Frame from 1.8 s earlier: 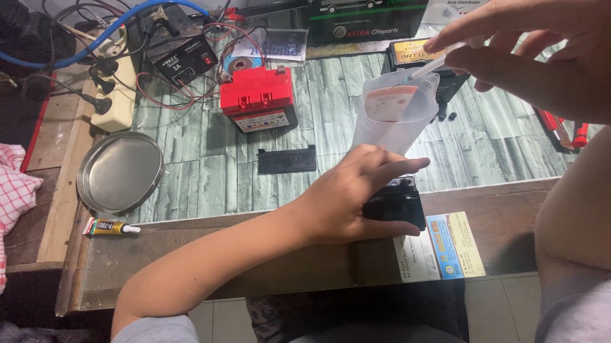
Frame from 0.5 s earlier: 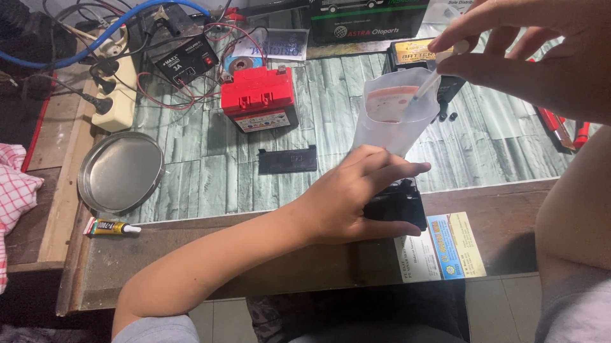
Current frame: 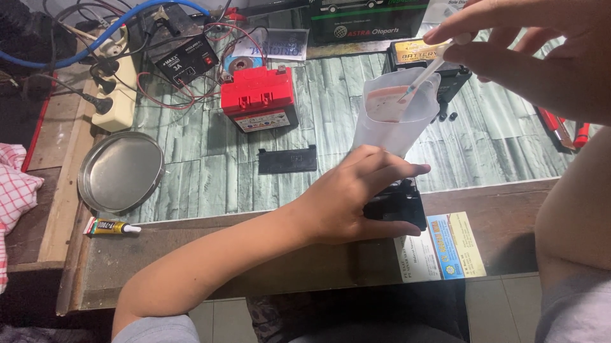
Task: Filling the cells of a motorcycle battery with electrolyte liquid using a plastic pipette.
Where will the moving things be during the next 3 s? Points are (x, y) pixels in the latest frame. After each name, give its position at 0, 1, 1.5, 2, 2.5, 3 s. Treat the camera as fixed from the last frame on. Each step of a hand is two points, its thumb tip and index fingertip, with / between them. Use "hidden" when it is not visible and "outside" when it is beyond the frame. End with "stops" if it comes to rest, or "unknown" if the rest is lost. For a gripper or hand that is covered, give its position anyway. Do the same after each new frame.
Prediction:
left hand: (411, 238)/(425, 172) (411, 237)/(422, 185) (411, 236)/(420, 189) (411, 236)/(419, 191) (412, 236)/(418, 192) (413, 235)/(422, 168)

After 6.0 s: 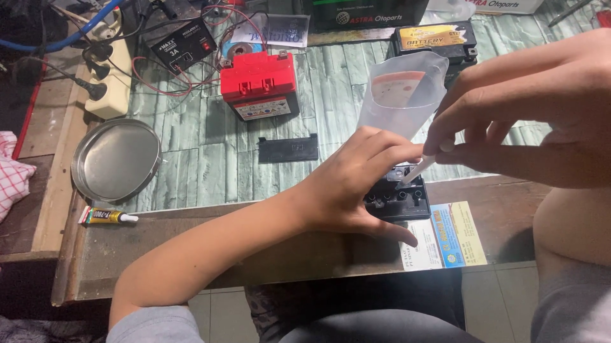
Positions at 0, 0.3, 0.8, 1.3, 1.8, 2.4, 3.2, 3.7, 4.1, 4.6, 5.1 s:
white plastic syringe-style pipette: hidden (415, 169) (403, 180) (400, 179) (398, 183) (400, 182) (415, 165) (411, 171) stops
black motorcycle battery with open cells: (393, 197) (393, 198) (393, 199) (394, 199) (393, 200) (395, 199) (395, 203) (384, 199) (379, 195) stops
left hand: (409, 248)/(425, 155) (410, 248)/(419, 170) (411, 245)/(421, 187) (410, 241)/(413, 191) (410, 239)/(409, 195) (411, 200)/(383, 187) (413, 201)/(392, 185) (384, 244)/(389, 166) (364, 237)/(360, 163) (366, 234)/(366, 163) (366, 234)/(365, 159)

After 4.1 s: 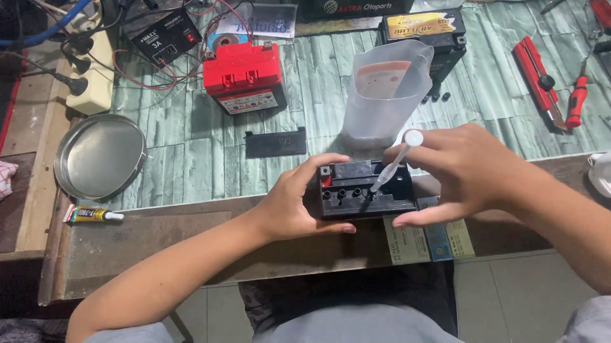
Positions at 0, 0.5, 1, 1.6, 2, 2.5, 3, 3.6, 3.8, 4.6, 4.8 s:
right hand: (399, 228)/(394, 165) (392, 226)/(384, 163) (390, 223)/(371, 157) (388, 221)/(366, 156) (388, 220)/(365, 157) (387, 219)/(366, 157) (387, 221)/(367, 157) (413, 227)/(382, 138) (408, 219)/(386, 142) (399, 228)/(375, 153) (398, 227)/(376, 155)

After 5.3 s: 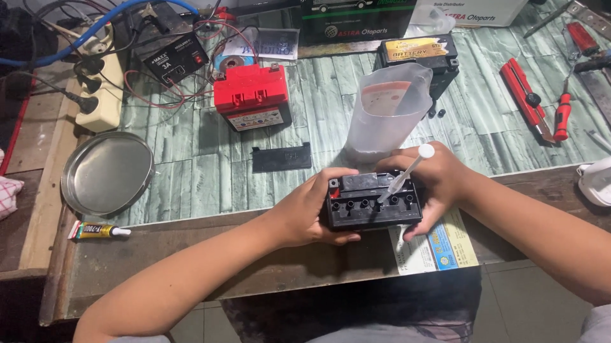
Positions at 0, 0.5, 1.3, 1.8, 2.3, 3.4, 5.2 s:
left hand: (357, 243)/(355, 173) (356, 241)/(354, 174) (357, 241)/(356, 172) (354, 241)/(354, 170) (351, 242)/(355, 176) (350, 241)/(353, 173) (310, 247)/(339, 147)
right hand: (405, 241)/(374, 169) (401, 235)/(377, 170) (398, 234)/(378, 173) (401, 234)/(379, 171) (475, 218)/(388, 180) (422, 171)/(388, 207) unknown

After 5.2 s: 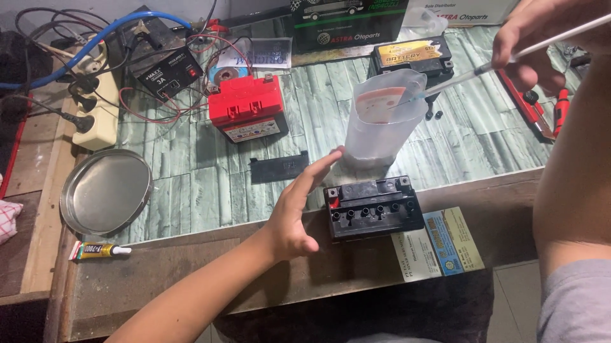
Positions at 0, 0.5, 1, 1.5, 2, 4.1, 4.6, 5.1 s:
white plastic syringe-style pipette: hidden hidden hidden (419, 116) (443, 82) (425, 171) (416, 188) (412, 194)
left hand: (316, 265)/(340, 156) (308, 261)/(342, 154) (362, 245)/(353, 170) (362, 248)/(354, 174) (368, 226)/(364, 178) (416, 187)/(413, 179) (401, 198)/(410, 191) (398, 205)/(395, 204)

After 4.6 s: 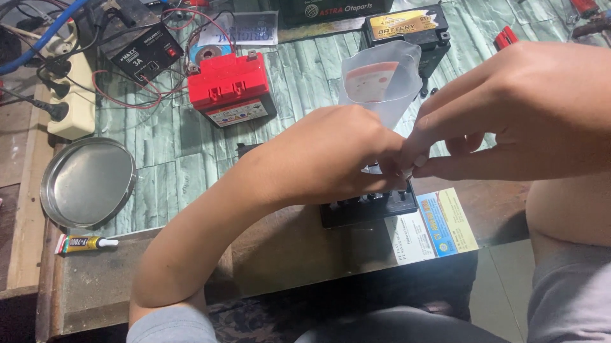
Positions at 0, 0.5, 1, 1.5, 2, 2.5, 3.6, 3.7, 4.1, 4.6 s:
white plastic syringe-style pipette: (409, 172) (405, 179) (406, 173) (416, 172) (421, 166) (420, 163) (412, 174) stops
left hand: (393, 184)/(402, 177) (390, 191)/(387, 190) (394, 185)/(389, 186) (393, 187)/(377, 189) (396, 187)/(383, 189) (381, 186)/(384, 190) (391, 194)/(379, 186) (391, 194)/(382, 186) (388, 194)/(381, 190) (384, 195)/(384, 191)
right hand: (421, 173)/(408, 173) (415, 186)/(400, 188) (424, 172)/(427, 165) (447, 146)/(449, 149) (456, 144)/(458, 133) (448, 174)/(434, 138) (435, 169)/(420, 195) (428, 152)/(471, 180) (418, 160)/(459, 181) (407, 153)/(465, 185)

